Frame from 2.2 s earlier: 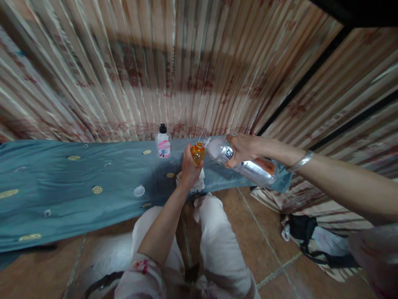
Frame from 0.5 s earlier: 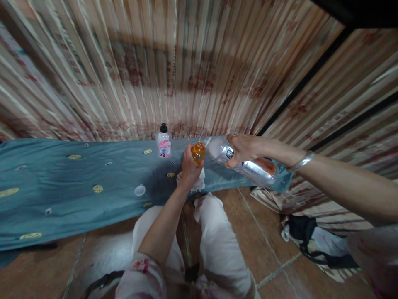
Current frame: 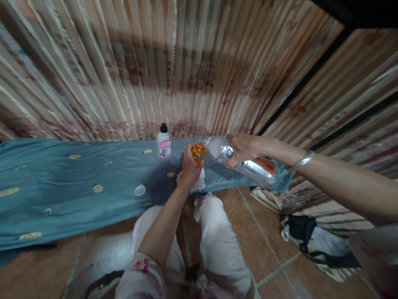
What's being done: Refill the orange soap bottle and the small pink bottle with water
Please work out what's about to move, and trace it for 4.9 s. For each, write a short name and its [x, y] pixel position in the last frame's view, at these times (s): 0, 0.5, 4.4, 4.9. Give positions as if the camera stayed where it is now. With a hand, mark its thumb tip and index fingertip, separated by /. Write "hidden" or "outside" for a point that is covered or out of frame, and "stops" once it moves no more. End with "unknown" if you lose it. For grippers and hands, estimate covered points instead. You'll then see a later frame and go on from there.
left hand: [201, 161]/[192, 143] [201, 161]/[192, 144] [192, 153]/[188, 144] [195, 157]/[186, 145]
right hand: [226, 166]/[232, 153] [227, 166]/[232, 152] [224, 167]/[229, 153] [222, 167]/[224, 151]

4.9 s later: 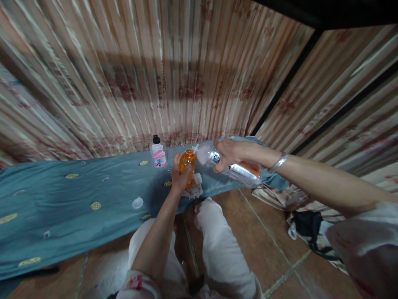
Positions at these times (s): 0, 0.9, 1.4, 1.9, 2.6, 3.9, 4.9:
left hand: [189, 165]/[180, 153] [188, 164]/[180, 154] [189, 164]/[180, 154] [190, 164]/[181, 153] [189, 164]/[181, 153] [165, 159]/[171, 156] [193, 169]/[182, 155]

